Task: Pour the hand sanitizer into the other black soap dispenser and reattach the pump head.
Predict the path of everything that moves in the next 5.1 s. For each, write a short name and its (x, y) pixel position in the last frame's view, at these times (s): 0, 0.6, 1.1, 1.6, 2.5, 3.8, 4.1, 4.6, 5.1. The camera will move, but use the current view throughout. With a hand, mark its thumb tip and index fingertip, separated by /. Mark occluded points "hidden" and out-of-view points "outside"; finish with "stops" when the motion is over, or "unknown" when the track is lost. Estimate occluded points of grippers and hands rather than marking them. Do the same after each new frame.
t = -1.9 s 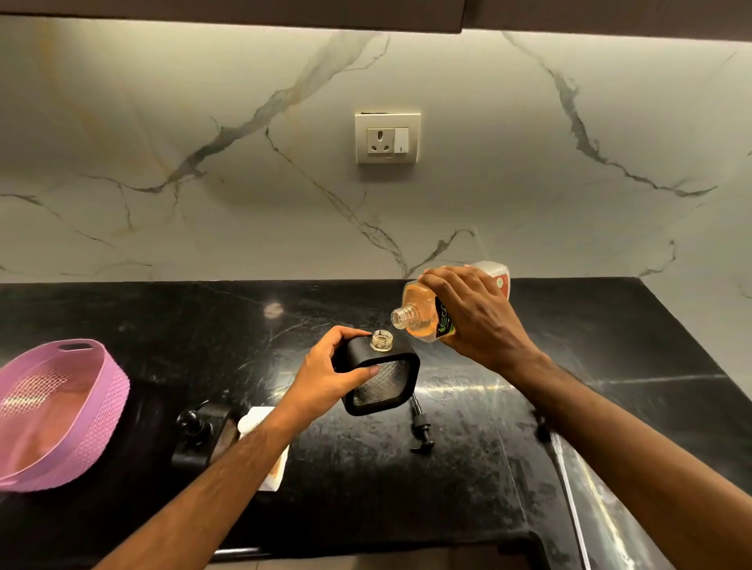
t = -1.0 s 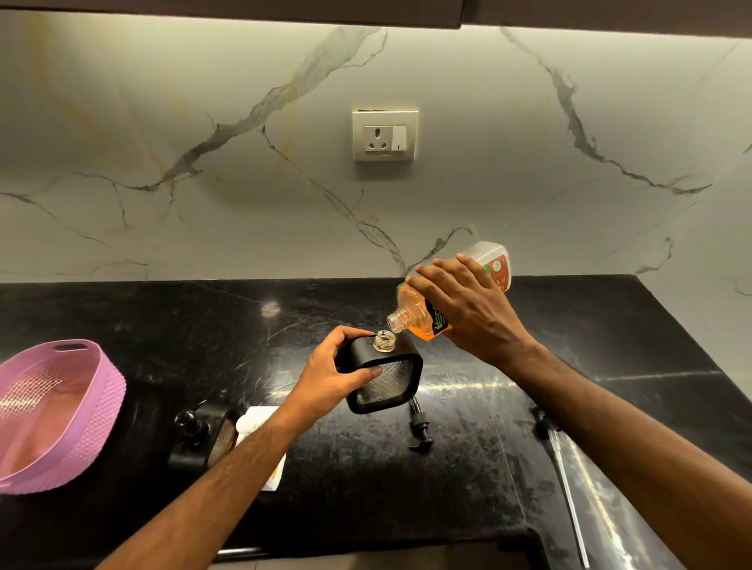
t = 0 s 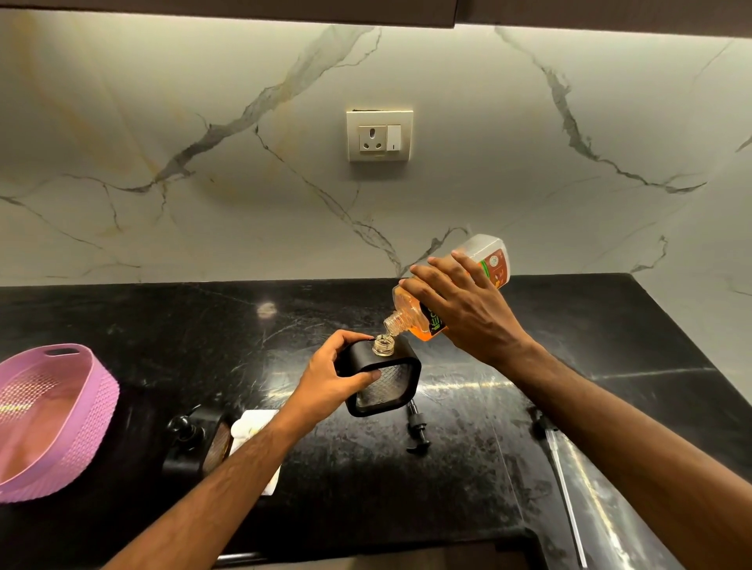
black square soap dispenser: (381, 376) (381, 374) (381, 373) (381, 373) (381, 374) (384, 374) (384, 373) (380, 384) (384, 400)
orange hand sanitizer bottle: (450, 289) (451, 286) (453, 285) (454, 283) (456, 281) (450, 296) (446, 309) (461, 324) (525, 387)
left hand: (379, 373)/(371, 341) (378, 371)/(371, 339) (379, 371)/(372, 339) (378, 373)/(371, 340) (379, 377)/(370, 343) (381, 375)/(373, 341) (382, 374)/(373, 340) (381, 392)/(371, 358) (377, 415)/(374, 379)
right hand: (437, 316)/(410, 278) (440, 309)/(411, 275) (443, 309)/(413, 275) (444, 307)/(414, 273) (448, 303)/(414, 272) (439, 321)/(408, 280) (429, 338)/(411, 285) (452, 352)/(474, 297) (496, 392)/(548, 367)

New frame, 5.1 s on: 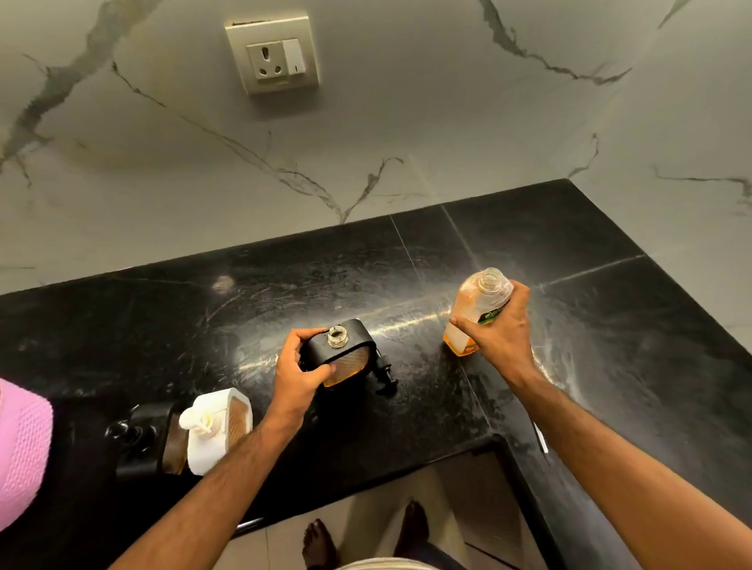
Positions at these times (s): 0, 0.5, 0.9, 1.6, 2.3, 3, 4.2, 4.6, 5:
black square soap dispenser: (341, 354) (342, 361) (340, 363) (337, 367) (340, 363) (316, 329) (328, 337) stops
black pump head with short tube: (383, 373) (383, 373) (383, 373) (383, 373) (378, 337) (367, 267) (329, 306) (323, 306) (323, 307)
left hand: (336, 370)/(327, 335) (333, 380)/(329, 343) (330, 384)/(330, 345) (329, 388)/(315, 352) (335, 382)/(320, 357) (312, 339)/(295, 314) (328, 348)/(308, 322) stops
right hand: (450, 321)/(496, 286) (454, 327)/(505, 296) (458, 313)/(528, 276) (380, 352)/(384, 339) (378, 348)/(391, 342) (359, 281)/(367, 264) (314, 327)/(341, 305) (330, 320)/(321, 300) (321, 322)/(311, 290)

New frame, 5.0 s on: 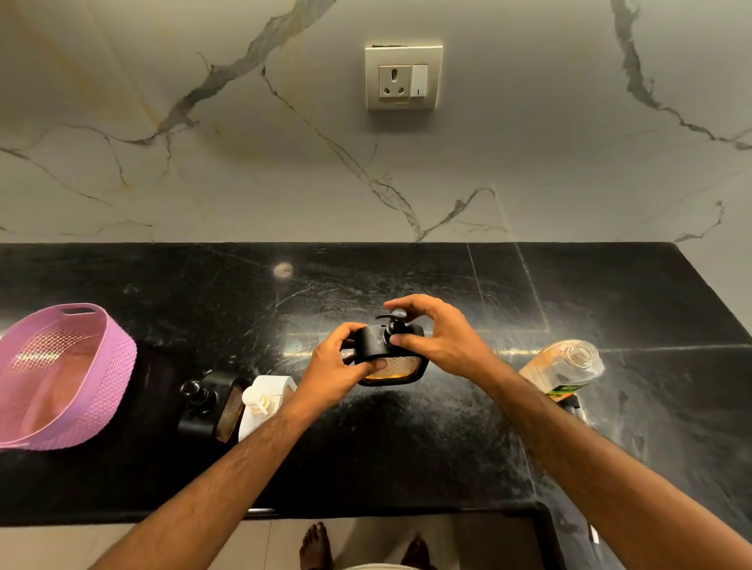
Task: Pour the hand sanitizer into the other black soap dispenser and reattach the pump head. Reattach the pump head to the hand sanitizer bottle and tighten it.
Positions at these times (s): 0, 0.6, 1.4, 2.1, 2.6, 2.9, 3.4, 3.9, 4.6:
black square soap dispenser: (389, 356) (390, 360) (378, 354) (356, 378) (324, 402) (320, 407) (323, 395) stops
black pump head with short tube: (397, 324) (400, 326) (396, 323) (361, 349) (318, 388) (314, 394) stops
left hand: (384, 362)/(372, 333) (387, 368)/(375, 337) (393, 371)/(369, 335) (368, 385)/(351, 353) (333, 418)/(318, 382) (331, 422)/(313, 385) (338, 408)/(290, 354) (426, 335)/(413, 291) (586, 412)/(561, 346)
right hand: (390, 337)/(387, 304) (376, 340)/(401, 325) (376, 335)/(403, 328) (348, 370)/(368, 353) (311, 415)/(329, 389) (308, 420)/(324, 393) (315, 394)/(316, 359) (448, 333)/(465, 299) (630, 407)/(655, 398)

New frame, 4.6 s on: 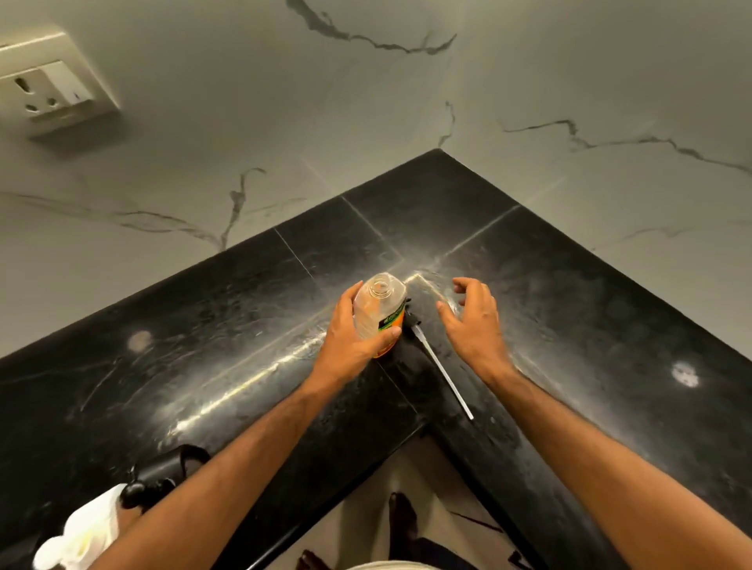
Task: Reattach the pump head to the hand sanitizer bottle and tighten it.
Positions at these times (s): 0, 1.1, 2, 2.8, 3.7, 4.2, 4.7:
orange hand sanitizer bottle: (380, 313) (378, 314) (332, 344) (328, 331) (345, 330) (349, 332) (351, 336)
black pump head with long tube: (411, 319) (411, 289) (389, 155) (326, 237) (342, 274) stops
left hand: (402, 334)/(368, 287) (393, 328)/(375, 290) (348, 358)/(329, 312) (339, 340)/(319, 295) (353, 338)/(337, 292) (356, 339)/(340, 296) (358, 344)/(343, 297)
right hand: (439, 305)/(453, 286) (407, 298)/(414, 295) (383, 169)/(386, 154) (316, 263)/(325, 237) (336, 292)/(329, 263) (339, 297)/(345, 266) (329, 304)/(334, 269)

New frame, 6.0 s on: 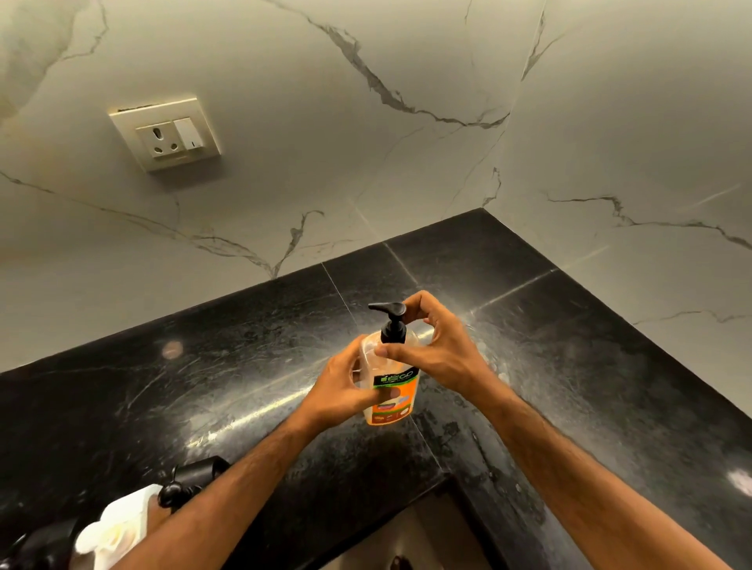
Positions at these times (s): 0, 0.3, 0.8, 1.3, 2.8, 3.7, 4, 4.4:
orange hand sanitizer bottle: (390, 377) (390, 378) (388, 376) (395, 374) (546, 425) (532, 439) (532, 439) hidden
black pump head with long tube: (394, 323) (393, 322) (394, 327) (396, 332) (561, 393) (568, 391) (568, 391) hidden
left hand: (396, 390)/(389, 339) (398, 388)/(390, 337) (396, 389)/(393, 341) (400, 388)/(394, 341) (517, 427)/(543, 390) (436, 364)/(433, 320) (321, 376)/(305, 336) (209, 451)/(177, 411)
right hand: (379, 347)/(392, 317) (385, 341)/(390, 320) (387, 349)/(382, 323) (387, 371)/(388, 323) (522, 425)/(560, 394) (459, 355)/(497, 300) (336, 386)/(345, 325) (231, 461)/(207, 415)

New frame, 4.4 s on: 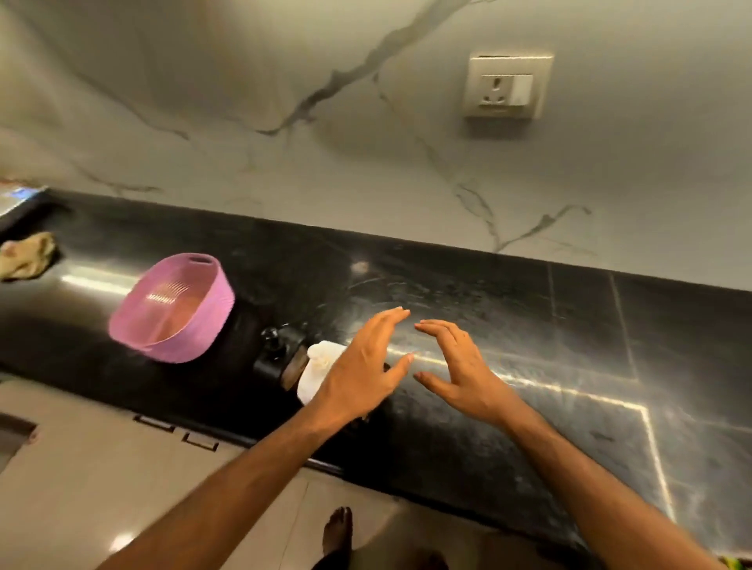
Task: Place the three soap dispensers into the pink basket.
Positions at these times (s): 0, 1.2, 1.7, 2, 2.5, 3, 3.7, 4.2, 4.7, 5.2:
black square soap dispenser: hidden (368, 380) (355, 409) (299, 457) (102, 541) outside (10, 329) (109, 286) (145, 313) (155, 321)
black pump head with short tube: hidden (360, 367) (344, 397) (282, 445) (42, 549) outside outside (49, 254) (102, 286) (115, 298)
left hand: (412, 353)/(404, 309) (371, 400)/(346, 350) (358, 435)/(338, 383) (300, 486)/(282, 428) outside/(69, 520) outside outside (83, 294)/(90, 258) (117, 318)/(140, 292) (133, 327)/(148, 308)
right hand: (415, 372)/(415, 327) (383, 372)/(358, 353) (376, 401)/(351, 377) (324, 452)/(296, 426) (132, 524)/(92, 503) (24, 507)/outside (31, 337)/(21, 304) (125, 300)/(126, 270) (157, 326)/(164, 300) (166, 327)/(173, 307)

